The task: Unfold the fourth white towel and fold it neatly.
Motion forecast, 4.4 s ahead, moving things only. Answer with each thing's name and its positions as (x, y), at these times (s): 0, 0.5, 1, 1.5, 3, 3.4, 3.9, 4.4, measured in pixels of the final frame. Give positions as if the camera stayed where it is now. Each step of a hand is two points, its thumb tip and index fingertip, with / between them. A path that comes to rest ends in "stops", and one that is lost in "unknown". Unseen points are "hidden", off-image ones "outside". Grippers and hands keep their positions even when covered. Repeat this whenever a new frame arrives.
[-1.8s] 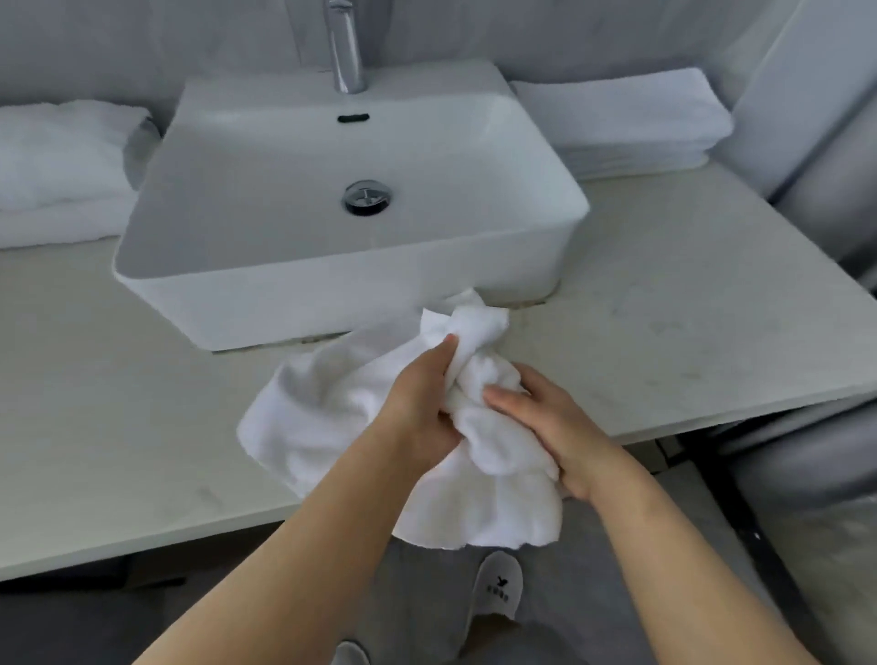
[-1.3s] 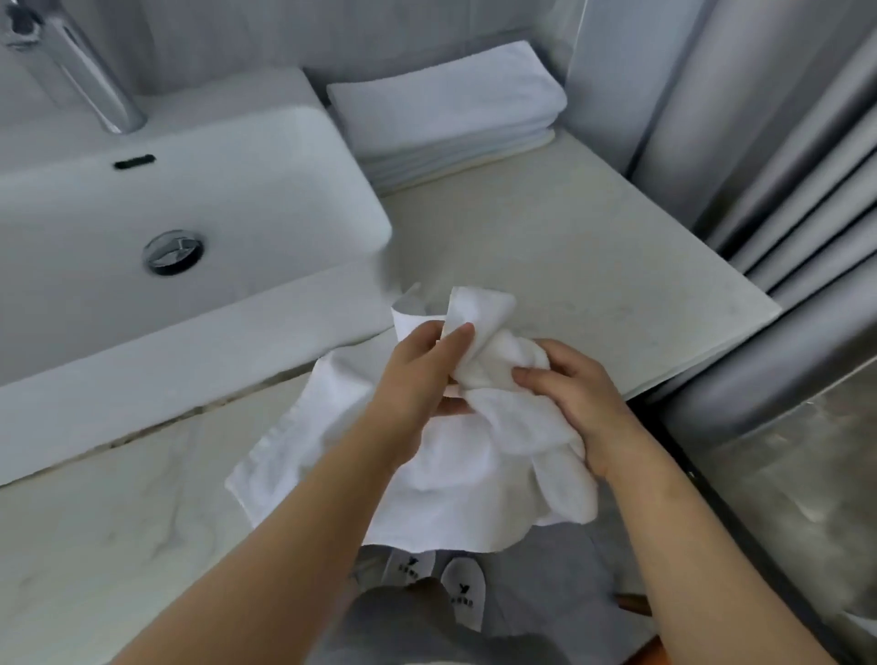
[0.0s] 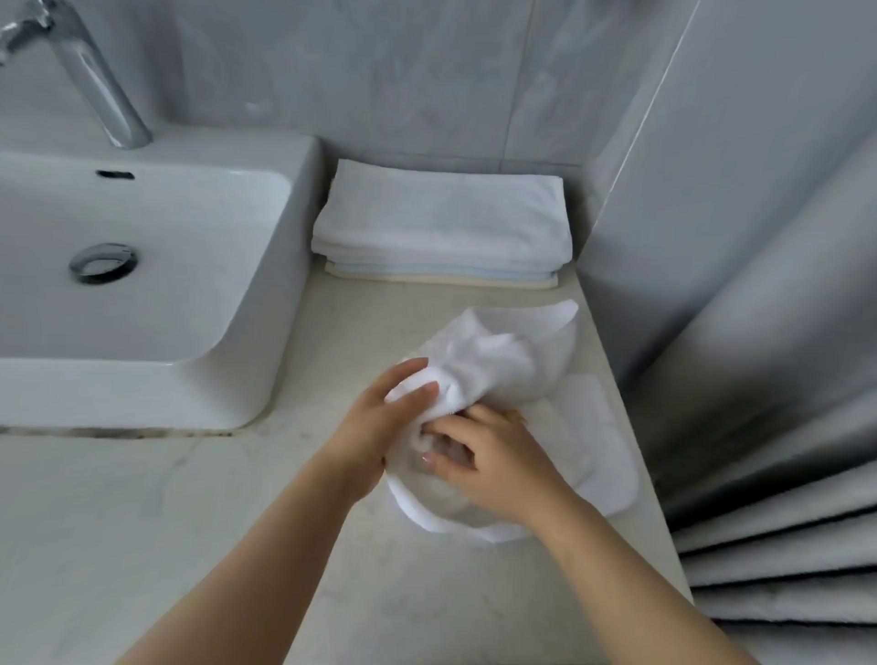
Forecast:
white towel with gold logo: (510, 411) (464, 410) (457, 452) (455, 456) (462, 459) (459, 458) (462, 448) (448, 453)
left hand: (440, 384)/(438, 359) (387, 337)/(405, 300) (426, 347)/(431, 326) (379, 341)/(379, 323) (369, 396)/(356, 324) (407, 396)/(423, 362) (379, 393)/(384, 357) (380, 335)/(335, 304)
right hand: (416, 449)/(417, 439) (473, 361)/(461, 320) (467, 392)/(476, 369) (518, 390)/(532, 394) (513, 384)/(525, 388) (513, 403)/(515, 397) (550, 400)/(563, 407) (475, 336)/(503, 290)

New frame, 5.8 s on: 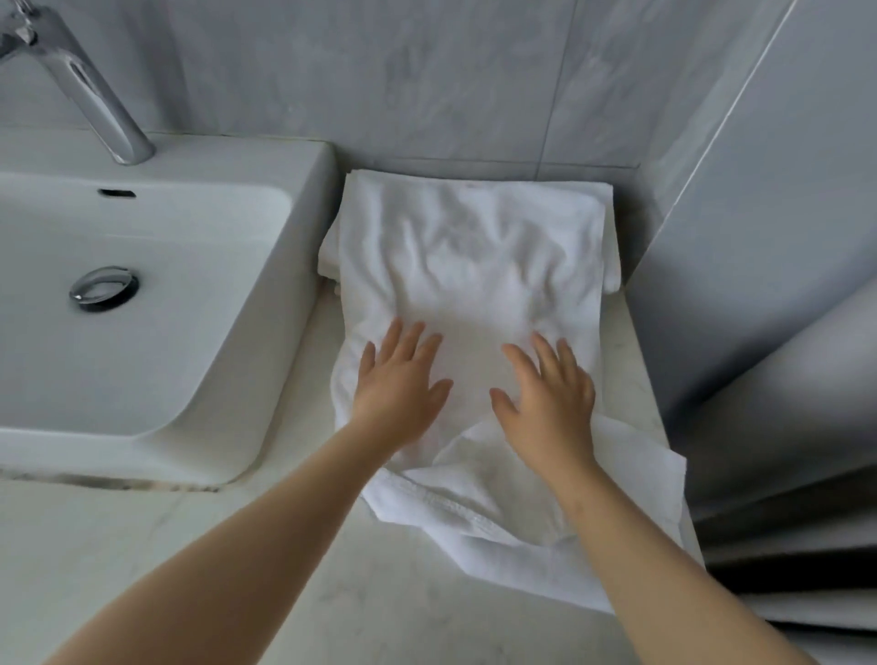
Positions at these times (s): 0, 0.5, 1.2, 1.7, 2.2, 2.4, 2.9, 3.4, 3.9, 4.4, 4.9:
white towel with gold logo: (480, 384) (478, 397) (479, 412) (468, 424) (460, 453) (462, 453) (470, 451) (468, 459) (468, 434) (465, 453) (456, 483)
left hand: (447, 371)/(435, 321) (439, 466)/(439, 410) (504, 523)/(470, 418) (357, 447)/(414, 444) (361, 538)/(344, 560) (385, 501)/(369, 531) (308, 483)/(328, 447) (368, 417)/(347, 410) (390, 375)/(374, 333) (432, 441)/(438, 416) (451, 652)/(455, 598)
right hand: (493, 387)/(505, 342) (518, 426)/(512, 372) (485, 471)/(452, 452) (519, 449)/(529, 433) (487, 580)/(494, 584) (510, 519)/(517, 516) (609, 496)/(584, 476) (525, 463)/(542, 449) (537, 400)/(559, 360) (529, 428)/(539, 404) outside/(472, 644)

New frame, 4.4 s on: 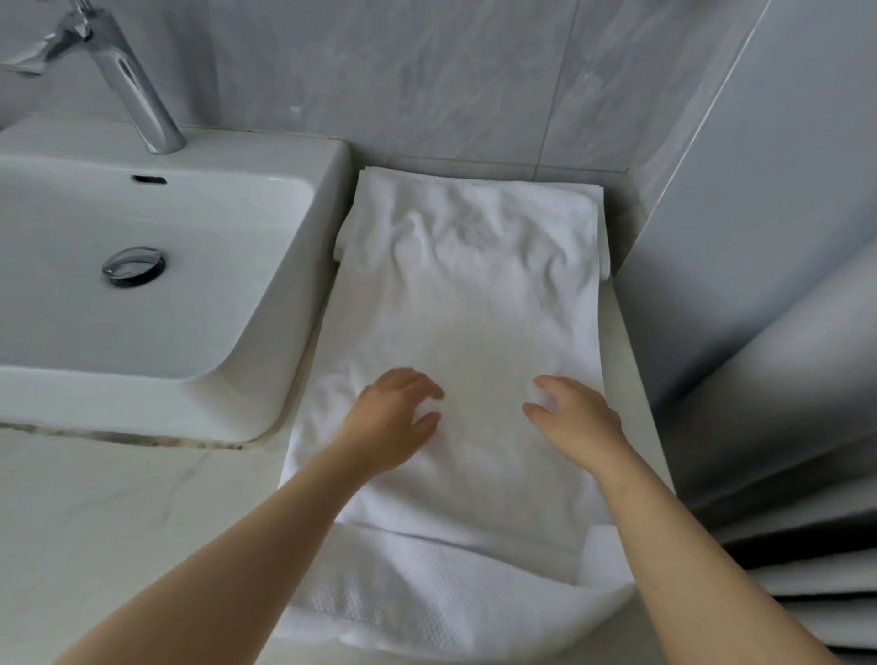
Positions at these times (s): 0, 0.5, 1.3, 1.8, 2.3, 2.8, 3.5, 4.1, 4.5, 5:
white towel with gold logo: (469, 418) (463, 432) (468, 373) (463, 388) (460, 406) (458, 472) (452, 501) (442, 499) (447, 439) (450, 411)
left hand: (439, 405)/(445, 385) (457, 579)/(460, 539) (395, 350)/(415, 294) (439, 505)/(433, 460) (424, 474)/(404, 378) (414, 480)/(402, 438) (398, 528)/(403, 486) (400, 433)/(395, 404) (392, 299)/(386, 293) (394, 269)/(389, 263)
right hand: (527, 395)/(535, 377) (472, 604)/(477, 569) (534, 389)/(529, 346) (497, 465)/(507, 459) (507, 447)/(526, 436) (507, 458)/(521, 461) (510, 496)/(520, 496) (535, 409)/(544, 419) (551, 306)/(555, 319) (526, 268)/(530, 271)

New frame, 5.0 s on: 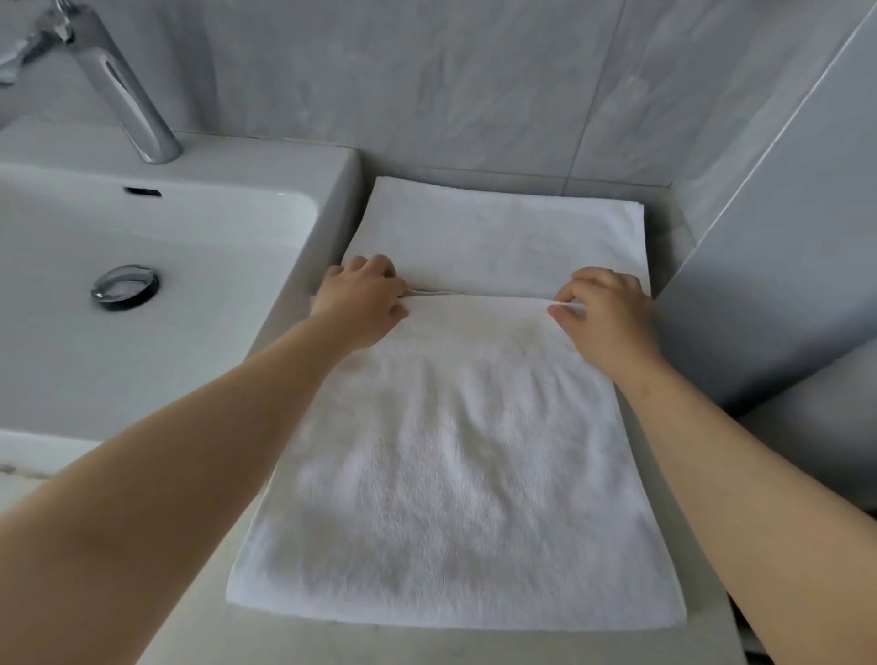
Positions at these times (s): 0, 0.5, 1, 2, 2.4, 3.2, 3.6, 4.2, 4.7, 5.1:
white towel with gold logo: (463, 459) (461, 464) (461, 466) (454, 557) outside outside outside outside outside outside
left hand: (405, 298)/(400, 289) (401, 310)/(397, 302) (401, 302)/(398, 298) (300, 528)/(306, 514) outside outside (179, 627)/(136, 643) (178, 643)/(140, 622) (267, 517)/(261, 506) (293, 402)/(294, 396)
right hand: (554, 302)/(557, 303) (554, 317)/(555, 318) (566, 321)/(567, 322) (610, 592)/(636, 620) outside outside outside (605, 663)/outside (676, 579)/(681, 540) (711, 481)/(708, 473)

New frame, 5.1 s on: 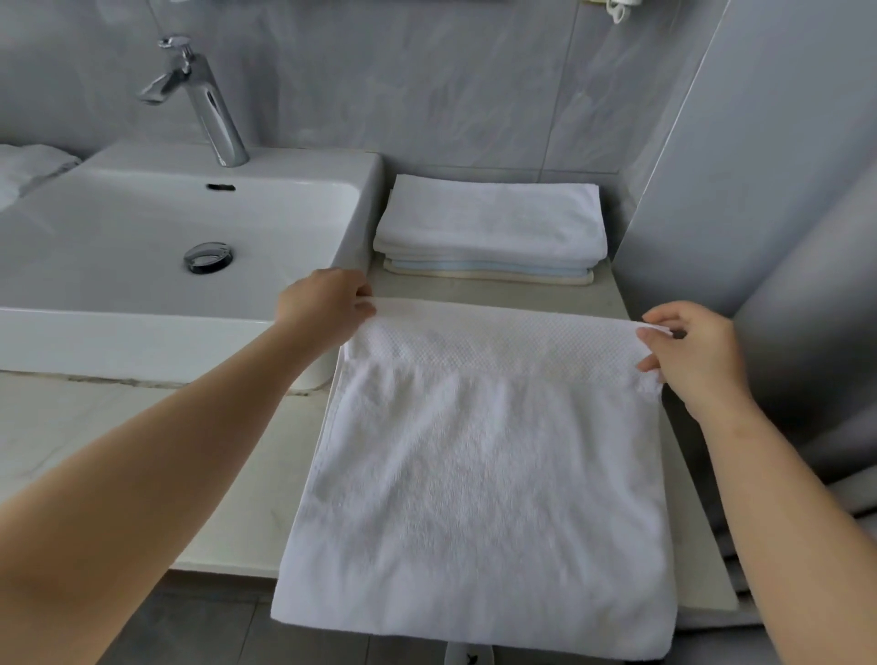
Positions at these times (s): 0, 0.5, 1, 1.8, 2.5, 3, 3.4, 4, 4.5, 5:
white towel with gold logo: (486, 473) (503, 374) (507, 399) (495, 424) (495, 432) (492, 434) (493, 440) stops
left hand: (366, 296)/(365, 296) (381, 243)/(373, 242) (393, 322)/(376, 319) (364, 416)/(350, 405) (363, 452)/(377, 438) (462, 522)/(465, 483) (493, 432)/(490, 418) (475, 406)/(454, 363) (404, 384)/(381, 355) (398, 386)/(339, 372)
right hand: (646, 328)/(642, 320) (646, 267)/(640, 258) (647, 343)/(658, 340) (635, 448)/(647, 449) (632, 475)/(622, 468) (525, 491)/(535, 475) (511, 443)/(511, 421) (500, 404)/(514, 366) (571, 397)/(605, 369) (578, 401)/(634, 387)

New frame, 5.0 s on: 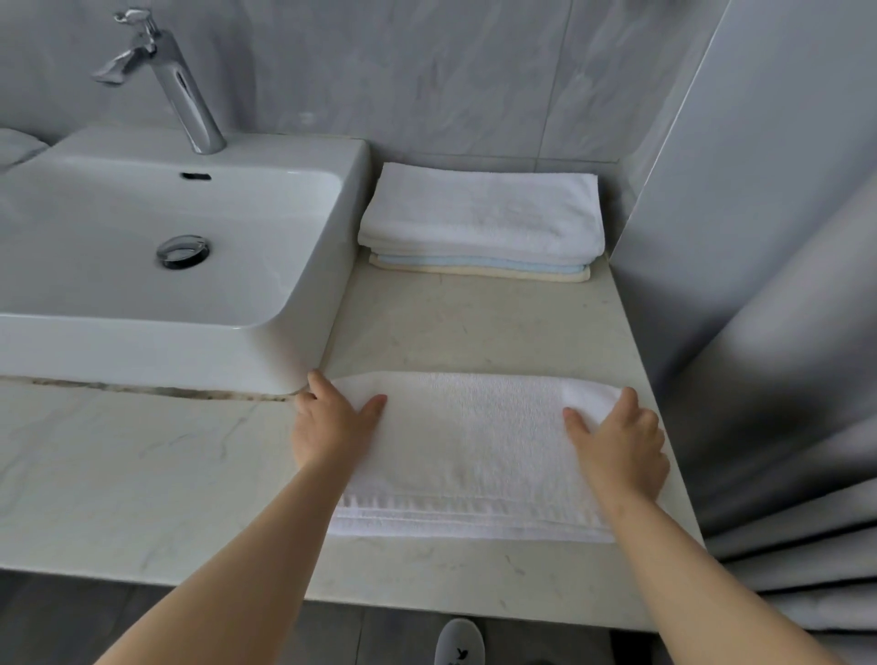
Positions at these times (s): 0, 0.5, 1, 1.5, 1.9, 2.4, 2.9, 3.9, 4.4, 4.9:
white towel with gold logo: (477, 455) (487, 433) (508, 299) (497, 399) (496, 406) (498, 414) (491, 420) (500, 376) (501, 225) (500, 169)
left hand: (379, 392)/(317, 376) (379, 369)/(354, 355) (340, 290)/(338, 275) (366, 386)/(349, 403) (365, 389)/(338, 380) (359, 381)/(349, 398) (338, 409)/(322, 436) (365, 324)/(357, 330) (371, 177)/(359, 190) (391, 143)/(379, 152)
right hand: (568, 409)/(628, 394) (604, 385)/(611, 389) (654, 326)/(674, 304) (661, 394)/(643, 400) (643, 406)/(643, 413) (638, 405)/(646, 422) (623, 412)/(635, 420) (627, 359)/(623, 372) (622, 216)/(616, 228) (606, 166)/(600, 175)

